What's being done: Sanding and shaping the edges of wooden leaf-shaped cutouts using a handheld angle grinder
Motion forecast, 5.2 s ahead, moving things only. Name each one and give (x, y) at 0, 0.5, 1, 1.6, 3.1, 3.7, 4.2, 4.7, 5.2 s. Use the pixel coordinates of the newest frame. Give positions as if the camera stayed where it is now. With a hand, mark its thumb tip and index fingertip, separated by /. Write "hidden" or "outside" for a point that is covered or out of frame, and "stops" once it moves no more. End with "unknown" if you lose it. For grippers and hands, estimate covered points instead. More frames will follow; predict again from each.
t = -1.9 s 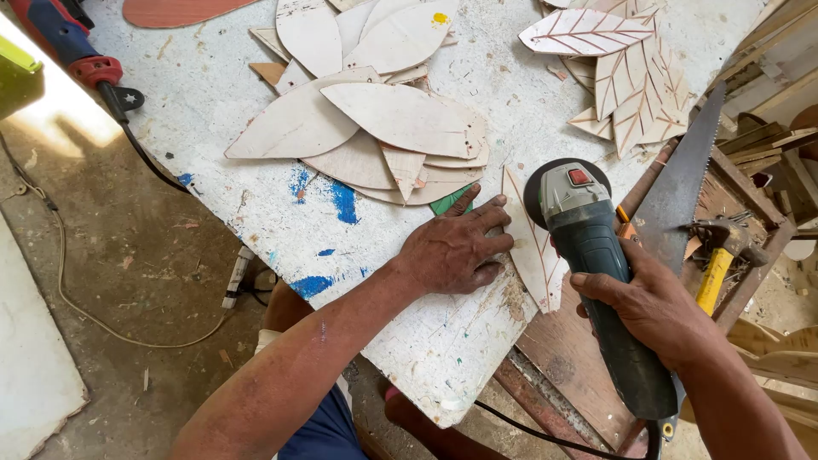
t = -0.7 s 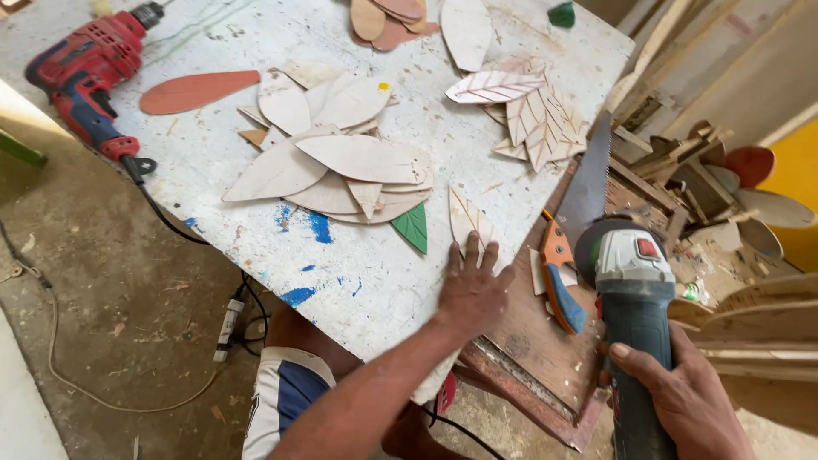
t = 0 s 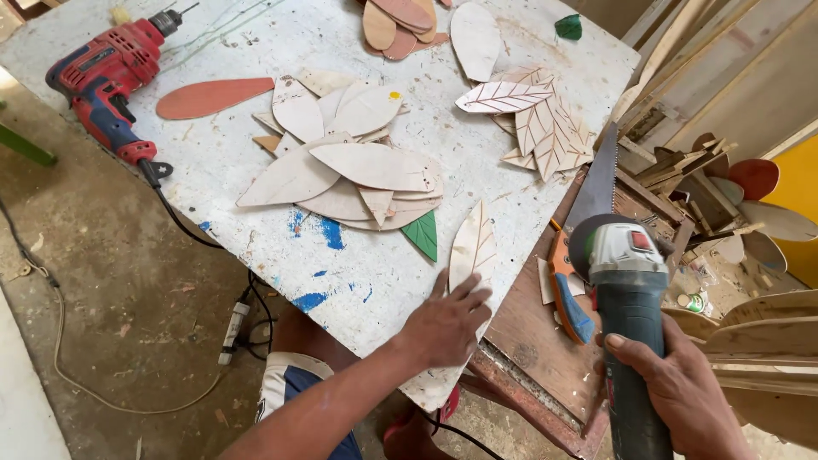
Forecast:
angle grinder: (630, 322) (557, 276) (541, 279) (536, 269) (539, 282) (533, 267) (532, 306) (528, 311) (524, 287)
left hand: (475, 343)/(489, 314) (457, 305)/(456, 267) (458, 299)/(455, 269) (456, 299)/(454, 270) (456, 300)/(455, 269) (457, 298)/(456, 269) (455, 300)/(452, 277) stops
right hand: (609, 335)/(612, 322) (542, 287)/(545, 261) (524, 286)/(529, 272) (519, 274)/(526, 267) (522, 289)/(529, 282) (515, 275)/(525, 261) (516, 314)/(524, 306) (512, 316)/(520, 309) (506, 296)/(513, 284)

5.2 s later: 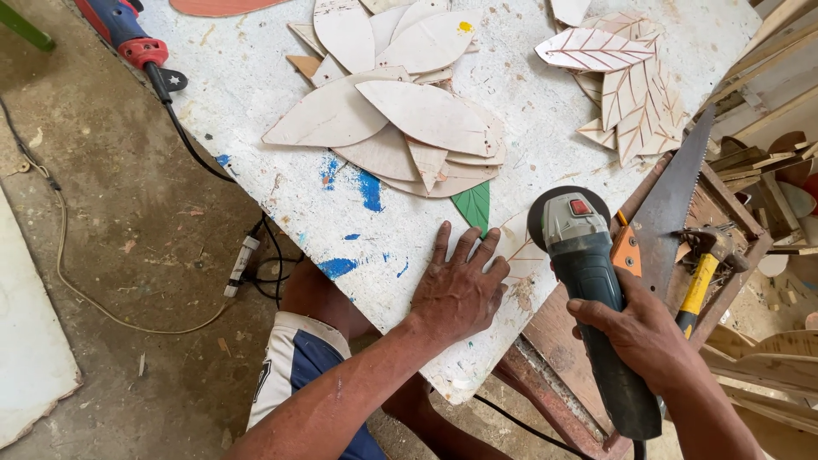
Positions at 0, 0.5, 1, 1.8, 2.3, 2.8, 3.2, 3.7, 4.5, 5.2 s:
angle grinder: (593, 295) (634, 306) (585, 343) (586, 315) (639, 305) (589, 348) (578, 346) (579, 326) (704, 329) (687, 447)
wooden leaf cutout with carved veins: (516, 245) (529, 244) (516, 246) (510, 251) (535, 243) (531, 230) (524, 232) (513, 239) (547, 238) (558, 239)
left hand: (501, 287)/(499, 268) (514, 293)/(507, 260) (487, 289)/(486, 285) (479, 290)/(491, 281) (488, 284)/(497, 277) (489, 292)/(496, 282) (488, 291)/(498, 281) (491, 291)/(499, 281) (508, 283)/(503, 271) (553, 231)/(543, 222)
right hand: (571, 302)/(577, 287) (615, 322)/(628, 274) (566, 348)/(572, 329) (564, 322)/(573, 300) (613, 316)/(622, 288) (569, 357)/(574, 335) (557, 353)/(563, 335) (560, 334)/(567, 312) (679, 332)/(677, 323) outside/(664, 434)

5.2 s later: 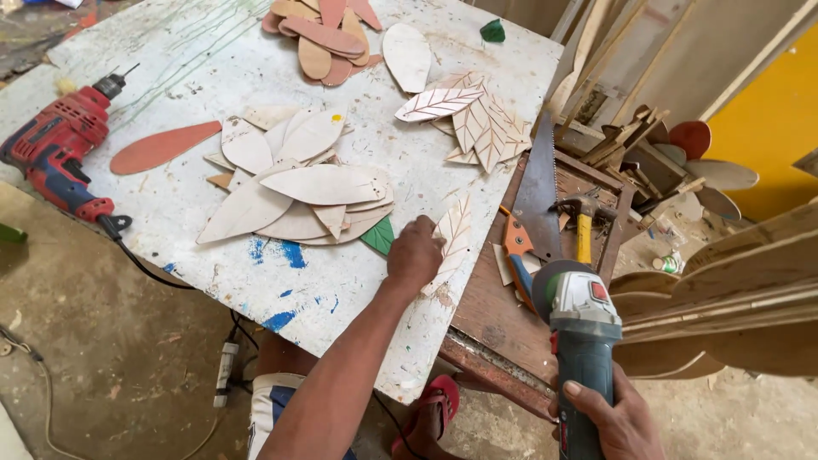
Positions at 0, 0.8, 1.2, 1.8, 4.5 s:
angle grinder: (584, 364) (479, 322) (479, 320) (489, 299) (582, 400)
wooden leaf cutout with carved veins: (449, 243) (441, 281) (444, 282) (451, 281) (438, 139)
pale wooden leaf cutout: (326, 184) (326, 184) (326, 184) (326, 184) (398, 292)
left hand: (441, 238)/(433, 234) (423, 290)/(430, 268) (424, 288)/(431, 267) (428, 290)/(430, 264) (408, 341)/(400, 321)
right hand: (568, 378)/(573, 364) (464, 339)/(474, 304) (462, 335)/(479, 297) (470, 312)/(487, 286) (559, 431)/(566, 395)

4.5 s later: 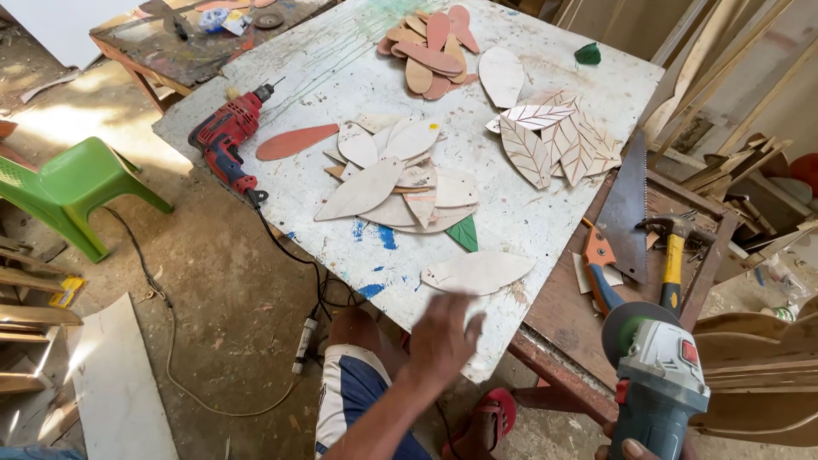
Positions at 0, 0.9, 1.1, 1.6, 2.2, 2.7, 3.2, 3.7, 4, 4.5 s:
angle grinder: (656, 402) (620, 349) (615, 306) (576, 235) (550, 222) (549, 223) (554, 229) (563, 250) (570, 270) (577, 308)
pale wooden leaf cutout: (478, 272) (494, 286) (504, 263) (512, 243) (509, 242) stops
left hand: (484, 316)/(478, 297) (472, 328)/(487, 301) (496, 305)/(498, 283) (500, 276)/(500, 257) (501, 273)/(497, 260) stops
right hand: (628, 427)/(639, 398) (603, 362)/(620, 344) (597, 315)/(603, 308) (554, 247)/(574, 222) (532, 230)/(549, 208) (531, 229)/(548, 208) (532, 237)/(548, 215) (539, 258)/(557, 233) (547, 278)/(567, 252) (553, 312)/(574, 289)

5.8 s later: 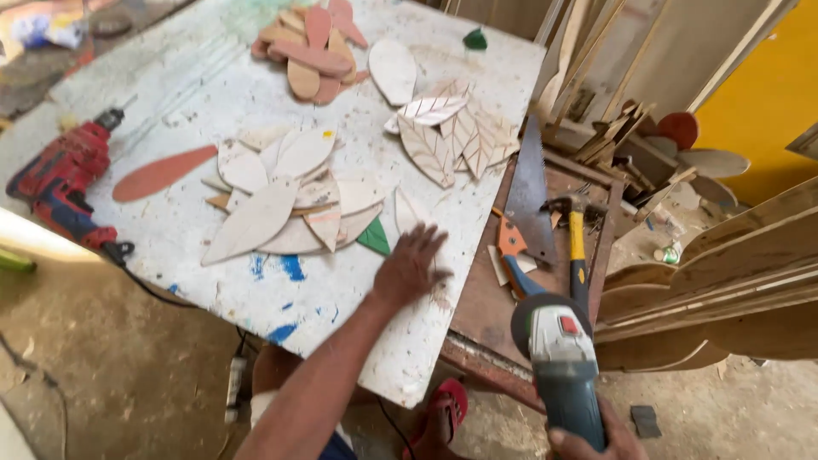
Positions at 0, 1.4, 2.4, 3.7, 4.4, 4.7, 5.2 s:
angle grinder: (562, 381) (487, 301) (494, 282) (484, 275) (519, 296) (495, 277) (483, 277)
pale wooden leaf cutout: (413, 220) (413, 224) (419, 226) (420, 230) (431, 230) stops
left hand: (453, 271)/(445, 231) (419, 249)/(419, 252) (420, 255)/(419, 253) (424, 260)/(420, 257) (429, 272)/(419, 268) (426, 265)/(415, 247) (428, 265)/(416, 247)
right hand: (555, 429)/(578, 389) (472, 307)/(481, 297) (476, 284)/(488, 278) (465, 271)/(481, 265) (503, 295)/(517, 290) (478, 276)/(486, 270) (464, 275)/(481, 265)

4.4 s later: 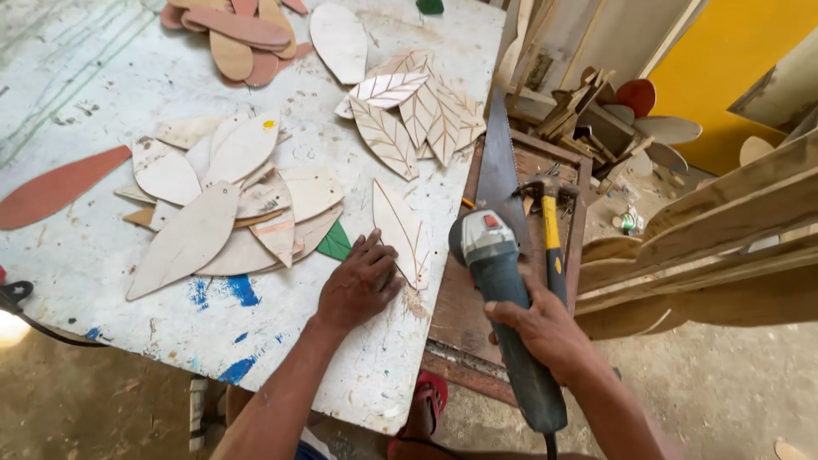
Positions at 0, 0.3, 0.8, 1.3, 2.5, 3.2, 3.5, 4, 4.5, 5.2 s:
angle grinder: (506, 307) (478, 287) (463, 283) (456, 274) (442, 247) (467, 241) (525, 266) (461, 276) (454, 261) (452, 245)
pale wooden leaf cutout: (400, 233) (398, 237) (395, 237) (394, 237) (396, 237) (398, 238) (390, 214) (386, 242) stops
left hand: (402, 280)/(391, 276) (399, 272)/(384, 253) (401, 272)/(385, 253) (400, 272)/(385, 256) (399, 271)/(385, 255) (407, 270)/(382, 240) (429, 258)/(407, 223) (380, 294)/(381, 266) stops
right hand: (490, 308)/(502, 298) (460, 289)/(467, 278) (443, 285)/(459, 268) (441, 280)/(457, 261) (421, 251)/(436, 232) (443, 244)/(465, 236) (503, 271)/(510, 258) (443, 284)/(455, 266) (437, 269)/(455, 252) (438, 257)/(452, 232)

